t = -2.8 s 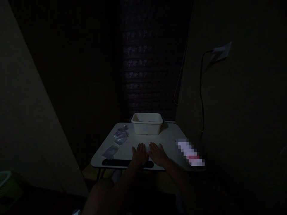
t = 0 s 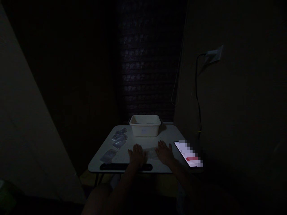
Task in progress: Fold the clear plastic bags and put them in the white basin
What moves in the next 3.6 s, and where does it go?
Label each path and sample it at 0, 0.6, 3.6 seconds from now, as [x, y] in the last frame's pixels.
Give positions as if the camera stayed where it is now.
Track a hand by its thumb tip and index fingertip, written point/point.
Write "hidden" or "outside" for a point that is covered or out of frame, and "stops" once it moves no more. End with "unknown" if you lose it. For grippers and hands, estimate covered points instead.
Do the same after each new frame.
left hand: [145, 153]/[141, 147] [149, 156]/[147, 149] [148, 152]/[148, 144]

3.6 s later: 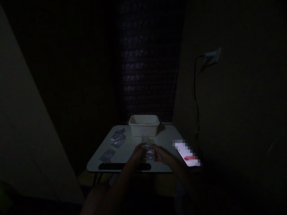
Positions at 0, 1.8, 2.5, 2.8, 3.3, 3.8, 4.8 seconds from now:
left hand: [146, 151]/[147, 144] [145, 148]/[147, 146] [153, 160]/[152, 151] unknown
right hand: [152, 145]/[148, 149] [160, 146]/[157, 144] [152, 158]/[150, 151] [152, 158]/[150, 151] unknown

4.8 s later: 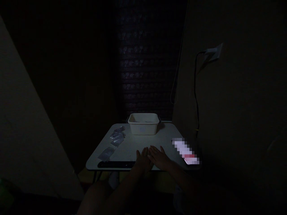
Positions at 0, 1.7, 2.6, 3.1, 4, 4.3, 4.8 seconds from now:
folded clear plastic bag: hidden [161, 160] [150, 139] [153, 139] stops
right hand: [150, 156]/[148, 149] [163, 154]/[158, 149] [154, 137]/[154, 138] [154, 137]/[153, 137] [154, 134]/[153, 135] stops

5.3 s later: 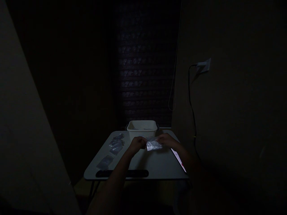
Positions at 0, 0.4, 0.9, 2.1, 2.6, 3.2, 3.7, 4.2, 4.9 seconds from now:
folded clear plastic bag: [154, 145] [153, 141] [152, 140] [152, 138] [154, 138] [151, 137] [151, 139] [155, 143] [149, 145]
right hand: [156, 141]/[158, 143] [156, 138]/[158, 140] [156, 138]/[160, 141] [156, 138]/[158, 141] [158, 139]/[159, 141] [156, 137]/[158, 140] [153, 140]/[153, 142] [156, 138]/[156, 139] [150, 140]/[150, 139]

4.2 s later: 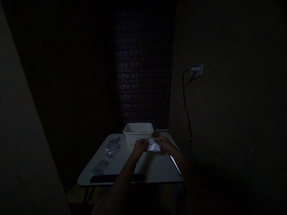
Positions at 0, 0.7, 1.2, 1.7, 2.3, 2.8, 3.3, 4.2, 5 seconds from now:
folded clear plastic bag: [153, 145] [147, 147] [141, 152] [148, 153] [161, 148] [158, 141] [150, 130] [146, 138] hidden
left hand: [148, 142]/[149, 143] [141, 145]/[143, 143] [136, 147]/[138, 147] [142, 147]/[145, 144] [155, 142]/[156, 139] [133, 139]/[135, 133] [131, 148]/[134, 146] [132, 148]/[135, 145] [130, 145]/[131, 135]
right hand: [154, 140]/[154, 142] [148, 143]/[148, 141] [147, 144]/[147, 137] [149, 148]/[149, 149] [160, 143]/[159, 144] [157, 136]/[158, 138] [151, 126]/[150, 128] [147, 135]/[144, 133] [147, 134]/[146, 135]

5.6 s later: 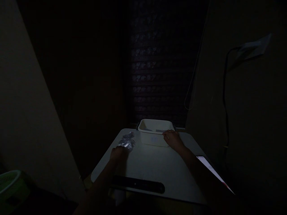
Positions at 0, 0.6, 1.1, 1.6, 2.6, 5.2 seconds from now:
crinkled clear plastic bag: [126, 143] [135, 142] [159, 148] [161, 150] [168, 169] [171, 169]
left hand: [125, 153]/[125, 153] [133, 141]/[134, 142] [153, 142]/[153, 147] [147, 139]/[145, 141] [153, 157]/[153, 153] [158, 158]/[158, 159]
right hand: [164, 136]/[162, 136] [167, 148]/[162, 148] [165, 147]/[163, 142] [174, 143]/[175, 147] [177, 149]/[178, 148] [178, 158]/[178, 160]

